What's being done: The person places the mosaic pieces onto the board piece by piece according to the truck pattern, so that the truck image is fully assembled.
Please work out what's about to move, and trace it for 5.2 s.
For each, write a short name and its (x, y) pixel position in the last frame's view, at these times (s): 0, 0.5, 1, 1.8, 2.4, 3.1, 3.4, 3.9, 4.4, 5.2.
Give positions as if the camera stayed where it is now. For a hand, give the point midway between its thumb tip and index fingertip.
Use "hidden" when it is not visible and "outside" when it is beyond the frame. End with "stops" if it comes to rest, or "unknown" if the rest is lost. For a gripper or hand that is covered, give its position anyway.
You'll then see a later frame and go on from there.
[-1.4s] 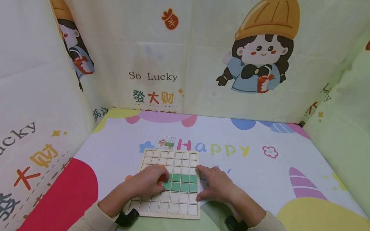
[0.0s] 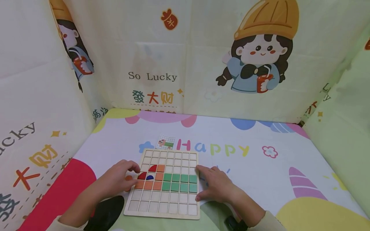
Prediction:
orange round piece: (129, 178) (129, 178) (129, 178) (130, 175) (138, 182) (144, 192) (144, 193) (145, 195) stops
left hand: (137, 181) (126, 181) (127, 181) (129, 178) (137, 185) (143, 196) (144, 197) (145, 198) (147, 199) (135, 186)

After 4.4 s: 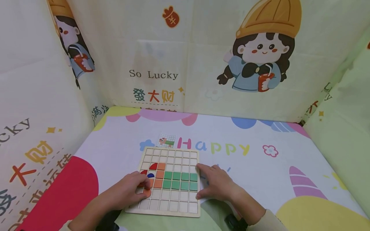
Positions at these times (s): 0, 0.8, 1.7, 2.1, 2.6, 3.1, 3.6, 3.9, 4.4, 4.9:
orange round piece: hidden hidden (129, 184) (129, 184) (128, 175) (140, 175) (161, 180) (169, 186) (176, 189) (181, 194)
left hand: (147, 197) (136, 184) (129, 189) (128, 189) (128, 180) (140, 179) (160, 182) (168, 187) (177, 192) (183, 197)

